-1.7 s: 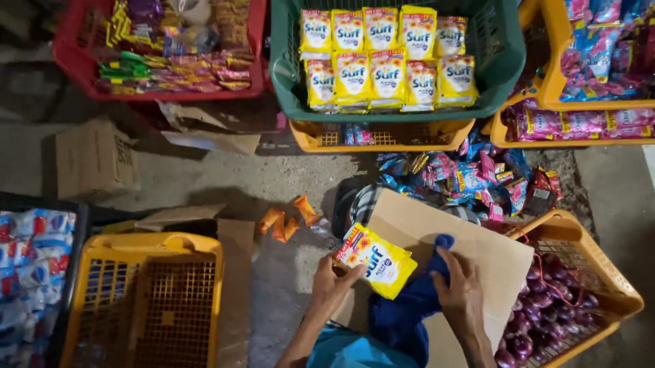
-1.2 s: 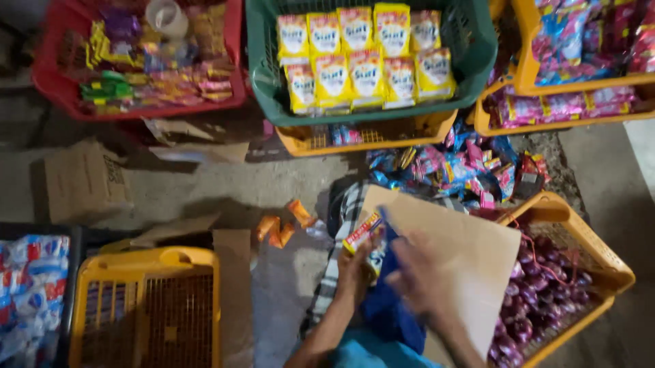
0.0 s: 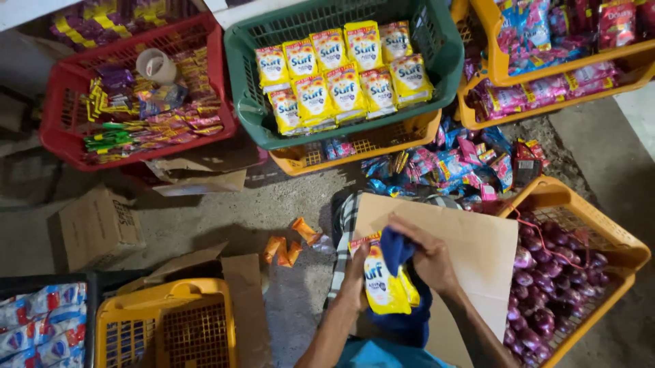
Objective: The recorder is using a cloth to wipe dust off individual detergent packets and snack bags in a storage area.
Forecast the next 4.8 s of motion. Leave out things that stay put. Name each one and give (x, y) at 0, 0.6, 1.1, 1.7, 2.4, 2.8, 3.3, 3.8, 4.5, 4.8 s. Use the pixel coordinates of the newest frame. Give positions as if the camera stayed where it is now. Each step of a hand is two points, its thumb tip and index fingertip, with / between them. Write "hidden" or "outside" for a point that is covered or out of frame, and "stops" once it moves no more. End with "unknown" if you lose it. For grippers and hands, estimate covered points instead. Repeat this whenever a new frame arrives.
yellow Surf detergent packet bunch: (384, 276) (393, 269) (365, 250) (368, 269) (363, 264) (376, 256) (371, 255) (379, 270) (360, 250) (369, 250)
dark blue cloth: (401, 281) (400, 327) (381, 294) (408, 268) (388, 280) (392, 290) (426, 281) (403, 282) (414, 298) (394, 303)
left hand: (363, 246)/(381, 247) (378, 249)/(366, 231) (361, 253)/(362, 249) (374, 271)/(371, 250) (379, 271)/(364, 240) (391, 286)/(369, 242) (346, 247)/(356, 235) (353, 236)/(378, 237) (324, 238)/(359, 226) (335, 240)/(366, 227)
right hand: (408, 252)/(391, 230) (423, 273)/(399, 267) (388, 295)/(382, 265) (414, 231)/(415, 212) (384, 298)/(368, 271) (377, 291)/(369, 271) (449, 240)/(432, 238) (392, 249)/(389, 218) (444, 298)/(436, 293) (406, 284)/(403, 276)

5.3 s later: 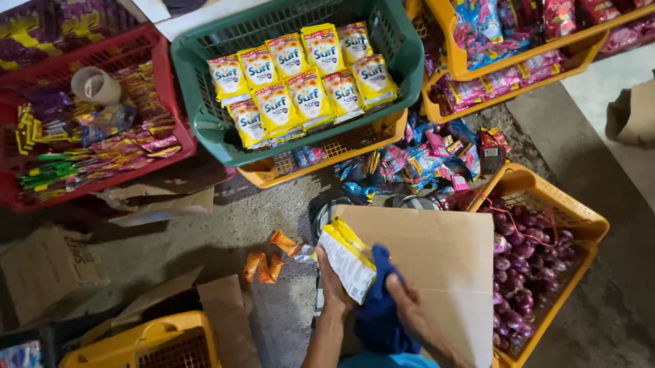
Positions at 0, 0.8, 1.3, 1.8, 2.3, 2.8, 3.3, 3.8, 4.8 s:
yellow Surf detergent packet bunch: (348, 259) (351, 272) (354, 281) (341, 266) (350, 265) (340, 265) (339, 251) (340, 280) (355, 291)
dark blue cloth: (381, 307) (412, 289) (380, 294) (372, 301) (381, 295) (374, 288) (377, 285) (398, 267) (398, 267)
left hand: (315, 250)/(345, 235) (320, 266)/(351, 246) (342, 264)/(351, 251) (337, 260)/(351, 250) (347, 255)/(342, 241) (324, 266)/(338, 247) (321, 266)/(340, 253) (302, 272)/(329, 253) (344, 263)/(357, 266)
right hand: (392, 280)/(387, 268) (440, 276)/(431, 254) (364, 263)/(354, 235) (376, 307)/(362, 274) (383, 303)/(367, 277) (364, 275)/(355, 249) (363, 299)/(343, 281) (415, 255)/(412, 238) (381, 298)/(381, 293)

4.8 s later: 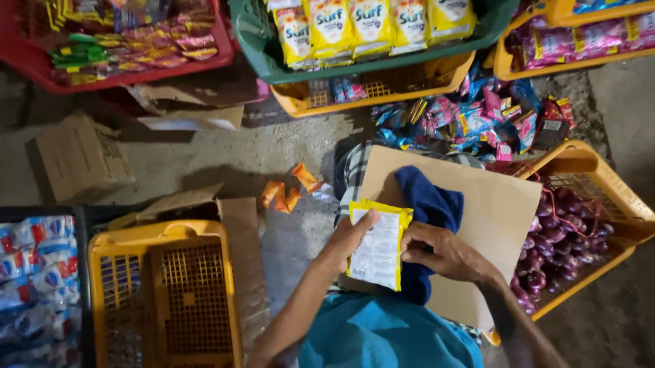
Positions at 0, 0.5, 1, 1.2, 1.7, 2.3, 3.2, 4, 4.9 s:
yellow Surf detergent packet bunch: (378, 244) (381, 236) (381, 224) (377, 221) (355, 229) (363, 229) stops
left hand: (373, 214)/(383, 221) (367, 215)/(378, 213) (338, 228)/(337, 223) (359, 255)/(345, 239) (350, 253)/(332, 240) (333, 224)/(331, 219) (340, 215)/(342, 203) (349, 222)/(352, 211) (355, 218)/(352, 211)
right hand: (404, 256)/(406, 251) (406, 245)/(407, 238) (404, 237)/(407, 234) (418, 223)/(418, 214) (345, 194)/(346, 182) (361, 187)/(368, 183) (362, 187)/(368, 181) (371, 186)/(377, 183) (361, 190)/(365, 186)

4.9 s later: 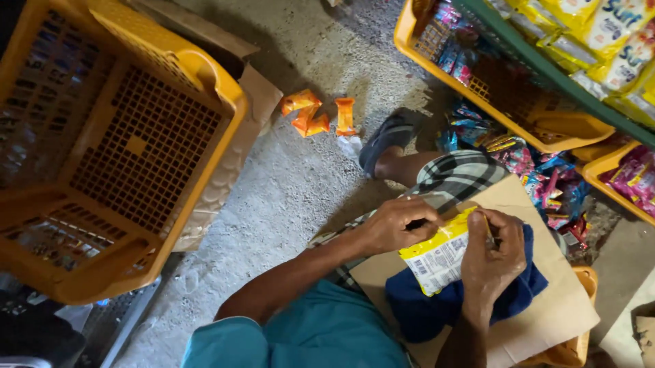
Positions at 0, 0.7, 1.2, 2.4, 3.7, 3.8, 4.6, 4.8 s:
left hand: (433, 231)/(438, 223) (421, 232)/(431, 225) (437, 230)/(439, 219) (435, 231)/(443, 221) (437, 230)/(443, 224) (439, 223)/(442, 221) (443, 257)/(436, 227) (442, 251)/(436, 216)

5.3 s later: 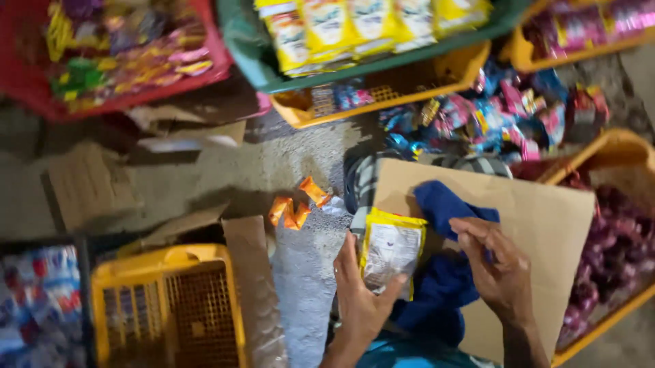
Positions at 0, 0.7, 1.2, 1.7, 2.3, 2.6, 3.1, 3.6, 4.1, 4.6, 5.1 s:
yellow Surf detergent packet bunch: (391, 254) (380, 259) (402, 250) (407, 247) (411, 253) (409, 256) (405, 253) (397, 255) (398, 257) (397, 253) (400, 251)
left hand: (401, 276)/(348, 234) (394, 269)/(354, 219) (371, 252)/(369, 217) (370, 228)/(370, 209) (360, 222)/(360, 219) (366, 218)/(367, 219) (368, 213)/(369, 216) (373, 284)/(367, 280) (386, 296)/(376, 282) (377, 288)/(372, 284) (376, 284)/(378, 285)
right hand: (465, 236)/(458, 223) (461, 253)/(456, 235) (415, 263)/(429, 218) (426, 240)/(425, 216) (427, 214)/(428, 209) (430, 212)/(429, 211) (431, 209)/(432, 210) (450, 259)/(449, 244) (431, 293)/(433, 289) (434, 291)/(432, 282) (443, 281)/(442, 269)

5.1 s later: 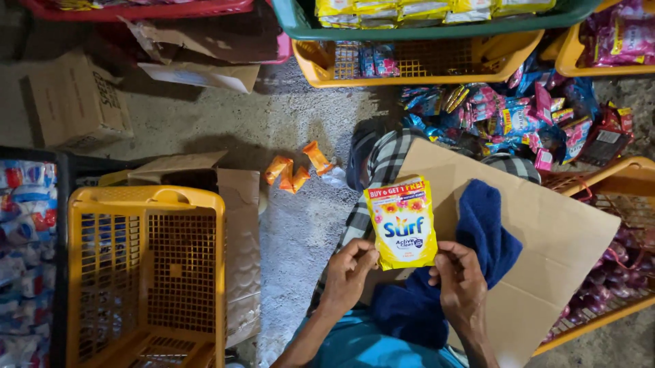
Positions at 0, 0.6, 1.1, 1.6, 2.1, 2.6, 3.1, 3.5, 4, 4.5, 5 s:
yellow Surf detergent packet bunch: (402, 224) (405, 225) (403, 224) (402, 224) (401, 224) (404, 224) (403, 226) (404, 226) (396, 227) (401, 223) (395, 239)
dark blue cloth: (454, 263) (454, 263) (454, 263) (454, 263) (454, 263) (454, 263) (454, 263) (454, 263) (454, 263) (450, 281) (409, 249)
left hand: (373, 253)/(375, 254) (375, 229)/(375, 230) (372, 229)/(371, 220) (374, 213)/(373, 211) (373, 207)/(367, 207) (374, 202)/(367, 200) (374, 205)/(373, 208) (375, 203)/(367, 198) (372, 185)/(373, 186) (392, 225)/(376, 210) (387, 224)/(371, 203)
right hand: (441, 258)/(441, 247) (441, 258)/(440, 248) (440, 256)/(440, 248) (448, 230)/(448, 214) (428, 187)/(430, 187) (433, 182)/(434, 184) (432, 183)/(432, 183) (432, 180)/(432, 184) (404, 217)/(412, 182) (483, 235)/(498, 220) (389, 213)/(385, 183)

